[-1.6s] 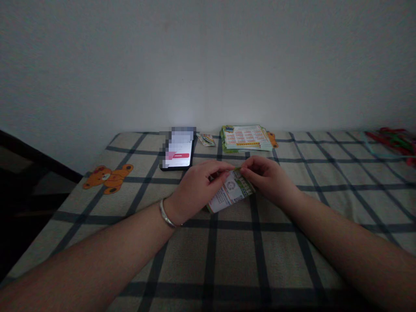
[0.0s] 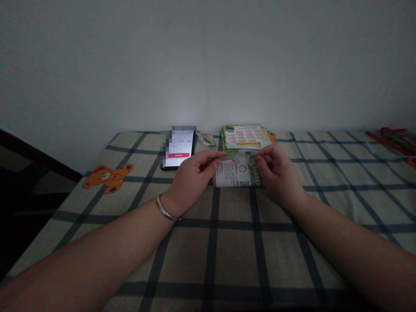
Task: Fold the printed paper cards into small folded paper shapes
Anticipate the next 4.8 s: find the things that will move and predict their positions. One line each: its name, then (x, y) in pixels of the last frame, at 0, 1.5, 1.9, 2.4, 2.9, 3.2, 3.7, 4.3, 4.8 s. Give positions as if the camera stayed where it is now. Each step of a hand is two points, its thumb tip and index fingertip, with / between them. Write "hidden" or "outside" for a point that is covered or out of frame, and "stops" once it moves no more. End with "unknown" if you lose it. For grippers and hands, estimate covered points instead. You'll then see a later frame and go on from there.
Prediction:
green and white printed paper card: (237, 171) (234, 185) stops
left hand: (219, 161)/(224, 155) (218, 175)/(220, 176) (218, 174)/(222, 172) (222, 183)/(221, 182) (228, 193)/(221, 181) (226, 195)/(221, 182) (230, 196)/(222, 184) (224, 197)/(221, 180) (221, 196)/(221, 179)
right hand: (255, 160)/(257, 159) (243, 176)/(246, 176) (243, 175)/(246, 175) (240, 180)/(240, 178) (238, 187)/(239, 178) (237, 192)/(241, 180) (234, 194)/(240, 179) (237, 193)/(239, 175) (243, 194)/(242, 175)

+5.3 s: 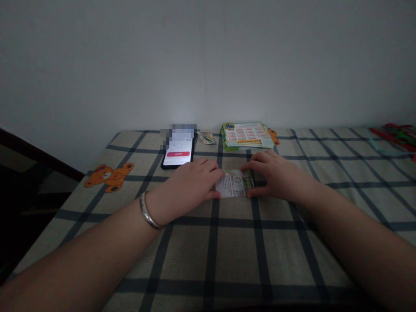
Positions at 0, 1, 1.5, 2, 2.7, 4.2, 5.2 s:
green and white printed paper card: (235, 184) (235, 184) (234, 185) (235, 180) (235, 172) (237, 169) (237, 167)
left hand: (217, 194)/(223, 177) (220, 195)/(224, 179) (227, 196)/(226, 186) (229, 190)/(225, 189) (232, 180)/(229, 180) (222, 169)/(224, 173) (220, 171)/(223, 172)
right hand: (248, 193)/(243, 171) (245, 193)/(238, 172) (242, 197)/(237, 186) (244, 191)/(244, 191) (241, 180)/(241, 182) (254, 170)/(255, 174) (251, 168)/(255, 167)

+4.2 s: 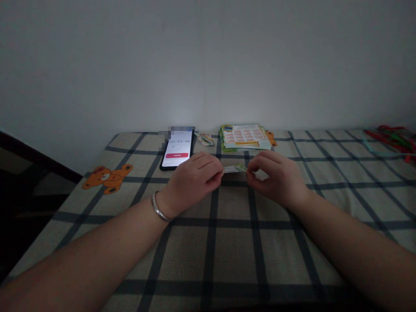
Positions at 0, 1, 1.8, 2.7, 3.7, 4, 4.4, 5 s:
left hand: (220, 170)/(222, 174) (218, 172)/(221, 173) (224, 181)/(225, 182) (217, 174)/(221, 176) (216, 174)/(219, 173) (216, 174)/(218, 177) (213, 171)/(215, 173) (223, 186)/(225, 182)
right hand: (251, 171)/(252, 174) (248, 169)/(252, 168) (233, 183)/(235, 185) (243, 179)/(243, 181) (247, 177)/(248, 179) (245, 180)/(247, 182) (249, 183)/(251, 185) (246, 190)/(242, 187)

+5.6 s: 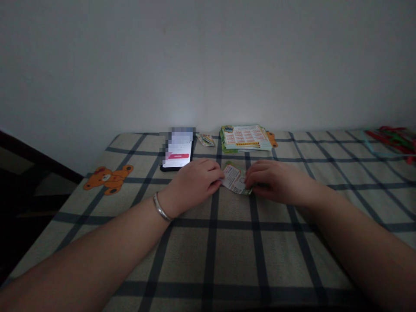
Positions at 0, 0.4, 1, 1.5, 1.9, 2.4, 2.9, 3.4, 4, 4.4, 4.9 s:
green and white printed paper card: (235, 179) (237, 184) (236, 188) (236, 188) (236, 188) (234, 189) (237, 193) (238, 188) (236, 178) (232, 178) (232, 173)
left hand: (220, 182)/(223, 178) (224, 185)/(226, 183) (219, 182)/(226, 184) (220, 184)/(228, 186) (220, 184)/(228, 188) (224, 186)/(227, 183) (223, 187)/(228, 188) (230, 188)/(235, 180) (232, 177)/(234, 176) (228, 178)/(234, 175) (223, 169)/(227, 164)
right hand: (253, 189)/(247, 191) (250, 197)/(246, 199) (243, 183)/(242, 184) (239, 183)/(238, 183) (238, 181)/(235, 180) (237, 179)/(235, 179) (236, 180)/(240, 181) (241, 176)/(243, 178) (243, 173)/(246, 176) (239, 178)/(239, 174) (238, 178)/(237, 173)

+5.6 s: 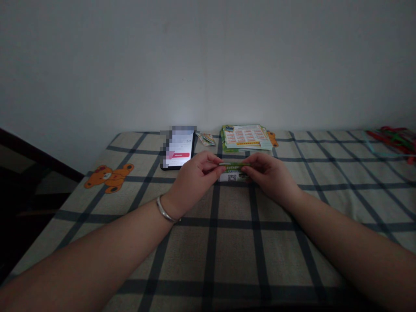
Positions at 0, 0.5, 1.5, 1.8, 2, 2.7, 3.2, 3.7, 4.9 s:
green and white printed paper card: (232, 172) (231, 172) (232, 177) (233, 181) (233, 181) stops
left hand: (225, 169)/(221, 164) (224, 167)/(221, 164) (222, 169)/(224, 168) (220, 173)/(224, 173) (221, 174)/(224, 174) (221, 177)/(224, 178) (221, 181)/(223, 182) (224, 185)/(222, 182) (224, 187)/(222, 183)
right hand: (241, 169)/(243, 169) (242, 170)/(236, 163) (240, 172)/(238, 171) (240, 173)/(239, 175) (241, 174)/(240, 176) (241, 174)/(239, 175) (240, 176)/(234, 178) (234, 183)/(233, 177) (234, 192)/(235, 193)

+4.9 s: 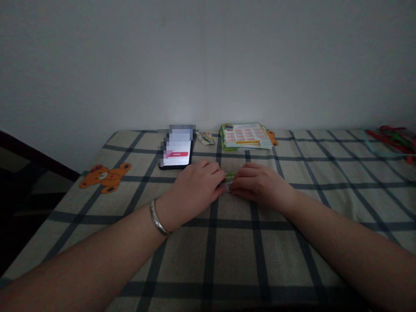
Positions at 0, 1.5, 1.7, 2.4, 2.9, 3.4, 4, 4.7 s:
left hand: (224, 187)/(221, 183) (215, 193)/(220, 197) (212, 193)/(220, 198) (210, 192)/(220, 198) (213, 183)/(215, 188) (223, 189)/(225, 173) (221, 175)/(221, 172) (220, 179)/(227, 170)
right hand: (234, 192)/(235, 193) (245, 194)/(251, 198) (250, 194)/(256, 199) (256, 194)/(257, 201) (253, 190)/(253, 193) (243, 187)/(237, 166) (247, 174)/(240, 166) (250, 175)/(245, 177)

